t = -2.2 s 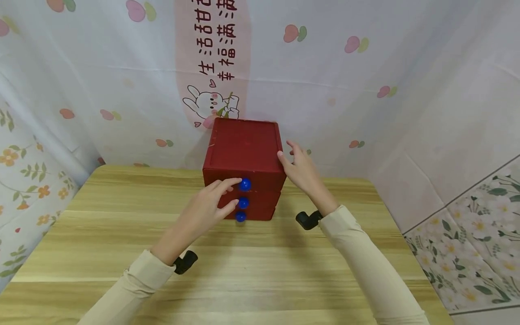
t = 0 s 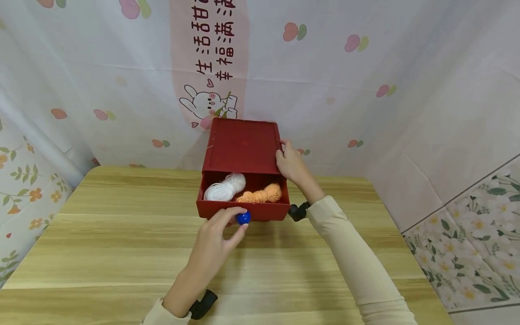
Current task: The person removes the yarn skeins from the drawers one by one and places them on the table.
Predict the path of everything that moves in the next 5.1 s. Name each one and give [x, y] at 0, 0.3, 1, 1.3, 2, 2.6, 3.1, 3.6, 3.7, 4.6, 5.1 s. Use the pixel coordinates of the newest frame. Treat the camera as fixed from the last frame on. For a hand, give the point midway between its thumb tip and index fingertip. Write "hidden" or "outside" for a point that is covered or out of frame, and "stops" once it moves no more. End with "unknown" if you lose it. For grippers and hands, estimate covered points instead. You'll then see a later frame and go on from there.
red drawer with blue knob: [243, 211] [242, 220] [243, 232] stops
white yarn skein: [224, 189] [224, 189] [224, 189] [224, 189] [224, 189] [226, 205] [226, 202] [226, 200] [226, 201] [213, 183] [173, 195]
left hand: [249, 221] [249, 231] [248, 245] [247, 246] [230, 202] [233, 204] [232, 208] [231, 203] [231, 202] [214, 178] [171, 188]

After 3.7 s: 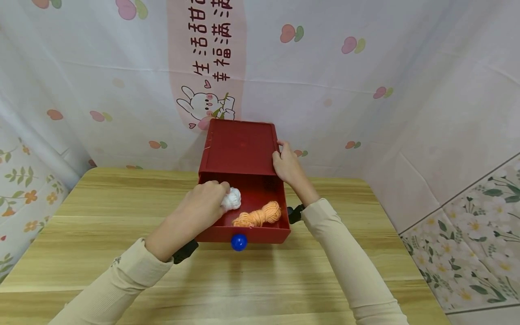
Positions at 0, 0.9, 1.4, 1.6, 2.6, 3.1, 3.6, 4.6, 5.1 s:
white yarn skein: [223, 202] [209, 185] [170, 197] [167, 209] [174, 234] stops
left hand: [229, 204] [211, 180] [167, 190] [164, 202] [170, 228] [168, 227] [171, 204] [250, 213] [249, 222]

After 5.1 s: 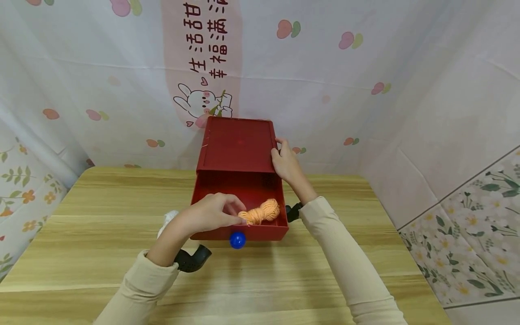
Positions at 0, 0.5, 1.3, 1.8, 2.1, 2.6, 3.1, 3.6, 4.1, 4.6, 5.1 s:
orange yarn skein: [257, 214] [255, 213] [242, 185] [196, 175] [167, 179] [146, 206] [148, 224] [152, 229] stops
left hand: [247, 219] [243, 220] [225, 192] [179, 185] [152, 193] [131, 218] [137, 234] [146, 242] [151, 240] [196, 254] [242, 246]

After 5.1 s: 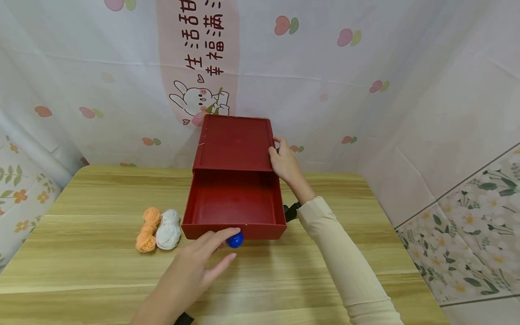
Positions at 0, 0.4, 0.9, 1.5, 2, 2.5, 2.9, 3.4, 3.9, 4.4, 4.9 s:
red drawer with blue knob: [234, 232] [236, 229] [235, 207] [236, 187] [236, 181] stops
red drawer with blue knob: hidden hidden hidden [236, 201] [236, 201] [236, 201] [236, 201] [235, 200] [235, 200] [235, 208] [234, 221]
left hand: [239, 246] [243, 239] [243, 215] [242, 193] [242, 187] [242, 186] [232, 200] [241, 205] [241, 205] [241, 214] [240, 230]

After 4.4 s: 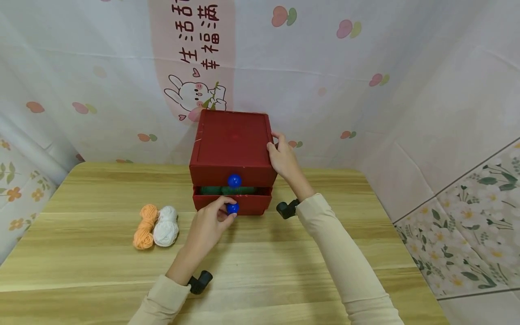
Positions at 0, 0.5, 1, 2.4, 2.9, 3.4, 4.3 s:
red drawer with blue knob: [232, 204] [232, 218] [231, 229] [230, 241] stops
green yarn skein: [213, 190] [213, 190] [213, 190] [213, 190] [219, 214] stops
left hand: [238, 210] [238, 226] [238, 240] [233, 231] [229, 213] [230, 214] [232, 210]

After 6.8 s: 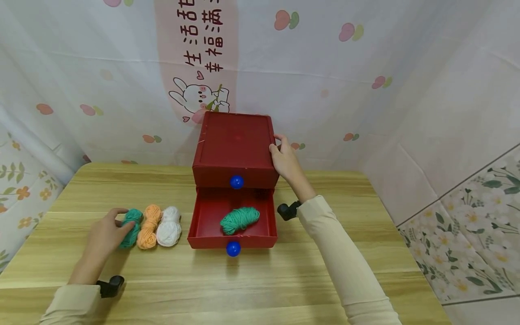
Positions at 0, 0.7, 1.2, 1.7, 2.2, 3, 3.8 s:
left hand: [131, 217] [124, 209] [170, 196] [219, 208] [241, 214] [246, 220] [247, 218]

